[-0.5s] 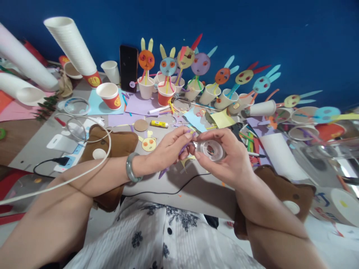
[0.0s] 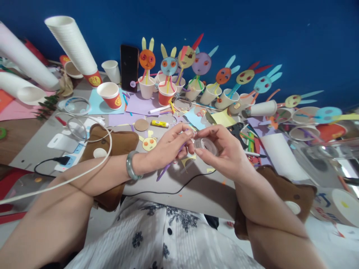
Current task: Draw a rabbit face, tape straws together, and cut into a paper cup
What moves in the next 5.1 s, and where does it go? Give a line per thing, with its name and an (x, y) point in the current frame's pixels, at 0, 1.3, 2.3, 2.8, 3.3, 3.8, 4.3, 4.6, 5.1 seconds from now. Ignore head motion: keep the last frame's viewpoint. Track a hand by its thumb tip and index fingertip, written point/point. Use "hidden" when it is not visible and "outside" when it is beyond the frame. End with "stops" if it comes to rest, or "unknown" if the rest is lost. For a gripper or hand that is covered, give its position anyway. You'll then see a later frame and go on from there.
clear tape roll: (206, 147) (194, 141) (195, 140) (195, 135) (200, 134) (201, 137) stops
bundle of purple and yellow straws: (174, 155) (172, 159) (175, 158) (175, 155) (178, 153) (180, 156) (181, 158) (181, 159) (177, 161)
black-handled scissors: hidden (207, 156) (207, 153) (217, 152) (205, 174) (200, 168) (199, 162) (200, 163) (219, 161)
left hand: (196, 129)/(191, 136) (188, 129)/(187, 134) (190, 131)/(186, 135) (189, 127)/(186, 132) (191, 125)/(185, 131) (190, 128)/(188, 134) stops
right hand: (194, 148)/(199, 137) (191, 136)/(190, 136) (214, 155)/(216, 154) (217, 156)/(224, 160) (207, 189)/(207, 187) (205, 182)/(195, 179) (204, 171)/(193, 173) (205, 171)/(197, 175) (224, 172)/(211, 172)

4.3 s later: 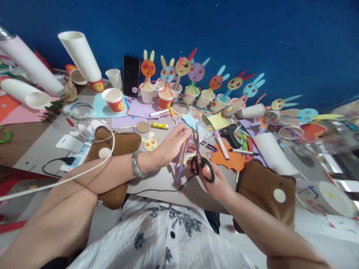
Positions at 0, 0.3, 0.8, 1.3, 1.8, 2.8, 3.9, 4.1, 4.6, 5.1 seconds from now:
clear tape roll: (200, 137) (201, 138) (200, 137) (199, 129) (200, 129) (198, 129) (199, 131) (199, 132) (197, 131) (202, 128)
black-handled scissors: (199, 158) (200, 158) (217, 156) (206, 155) (209, 148) stops
right hand: (203, 165)/(193, 169) (205, 164)/(197, 171) (221, 164)/(209, 167) (207, 154)/(212, 153) (197, 132)/(196, 128) (203, 128)/(204, 133) (205, 126)/(205, 130) (204, 131)/(205, 130) (201, 131)/(206, 132) (206, 130)/(205, 133)

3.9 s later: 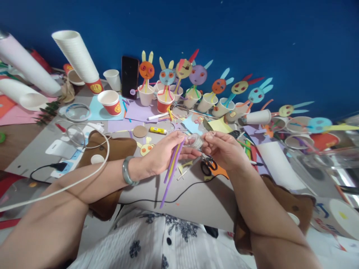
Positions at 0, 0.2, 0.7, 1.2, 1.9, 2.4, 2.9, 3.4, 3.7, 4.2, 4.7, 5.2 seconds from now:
clear tape roll: (196, 141) (196, 142) (194, 141) (198, 139) (207, 125) (209, 130) stops
bundle of purple and yellow straws: (173, 167) (171, 168) (172, 166) (172, 167) (172, 166) (172, 163) (176, 163) (176, 163) (177, 162) (183, 163) (187, 164) (189, 163)
left hand: (189, 134)/(183, 141) (188, 135)/(185, 140) (191, 135)/(184, 142) (191, 136)/(187, 143) (190, 134)/(187, 141) (189, 136)/(185, 143) (196, 145)/(189, 148) (193, 140)/(185, 143) (194, 140)/(184, 144) (197, 143)/(188, 147) (200, 152)/(190, 151) (202, 155)/(191, 153)
right hand: (203, 136)/(203, 138) (202, 141)/(203, 139) (199, 141)/(205, 141) (204, 141)/(204, 143) (206, 133)/(209, 130) (198, 137)/(196, 133) (193, 147)/(196, 147) (195, 145)/(198, 146) (196, 145)/(198, 146) (197, 144)/(199, 146) (199, 144)/(203, 146) (199, 144)/(200, 140)

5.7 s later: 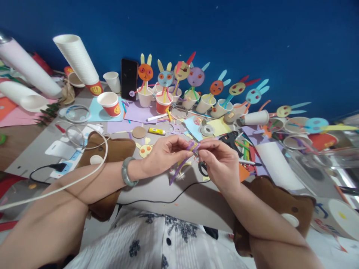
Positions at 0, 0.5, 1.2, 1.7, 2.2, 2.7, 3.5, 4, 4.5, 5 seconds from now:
bundle of purple and yellow straws: (184, 161) (184, 166) (184, 169) (181, 171) (181, 172) (186, 167) stops
left hand: (198, 154)/(189, 150) (199, 161)/(190, 157) (202, 159)/(193, 155) (199, 160)/(194, 157) (198, 162)/(188, 164) (195, 172)/(191, 173) (193, 172)/(192, 176) (192, 172)/(192, 175) (192, 176)/(191, 178) (193, 177)/(193, 180)
right hand: (199, 149)/(200, 148) (197, 156)/(199, 152) (195, 152)/(194, 147) (193, 149)/(196, 150) (189, 150)/(193, 153) (193, 146)/(193, 146) (195, 144)/(194, 146) (194, 146)/(194, 148) (196, 144)/(195, 149) (196, 144)/(195, 151)

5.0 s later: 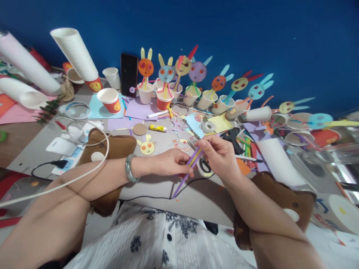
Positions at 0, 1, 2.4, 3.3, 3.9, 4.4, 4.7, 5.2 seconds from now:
bundle of purple and yellow straws: (190, 163) (191, 160) (177, 121) (161, 99) (165, 103) (160, 100) (163, 102) (162, 103)
black-handled scissors: (203, 161) (203, 161) (203, 161) (203, 155) (207, 146) (201, 134) (196, 135) (190, 141)
left hand: (194, 173)/(194, 176) (195, 169)/(193, 174) (191, 134)/(183, 127) (173, 110)/(170, 104) (172, 116)/(168, 104) (173, 104)/(170, 101) (175, 106)/(171, 104) (178, 105)/(172, 104)
right hand: (198, 140)/(196, 147) (196, 143)/(194, 143) (183, 153)/(192, 159) (209, 160)/(205, 157) (213, 149)/(215, 144) (195, 142)/(209, 131) (190, 143)/(202, 131) (182, 152)/(191, 137)

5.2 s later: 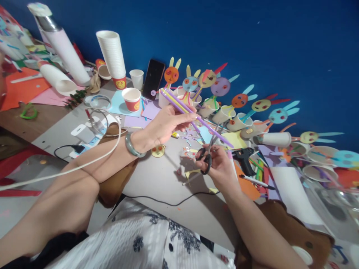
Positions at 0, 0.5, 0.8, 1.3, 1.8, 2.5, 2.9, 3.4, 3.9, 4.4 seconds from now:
bundle of purple and yellow straws: (185, 110) (192, 127) (193, 131) (192, 133) (191, 135) (191, 135) (190, 134) (177, 113) (190, 127) (200, 170)
black-handled scissors: (208, 152) (200, 157) (206, 155) (209, 156) (208, 154) (208, 155) (209, 156) (217, 149) (190, 173) (202, 179)
left hand: (202, 114)/(195, 113) (209, 128)/(199, 127) (208, 132)/(200, 131) (208, 135)/(200, 135) (208, 135)/(201, 136) (209, 136)/(200, 136) (208, 135)/(200, 136) (196, 117)/(191, 116) (203, 137)/(199, 133) (204, 194)/(209, 191)
right hand: (195, 160)/(204, 147) (183, 171)/(193, 150) (188, 171)/(197, 150) (190, 168)/(200, 153) (192, 166)/(201, 153) (195, 164)/(201, 156) (196, 164)/(202, 158) (200, 156)/(209, 150) (200, 182)/(195, 174) (216, 153)/(202, 155)

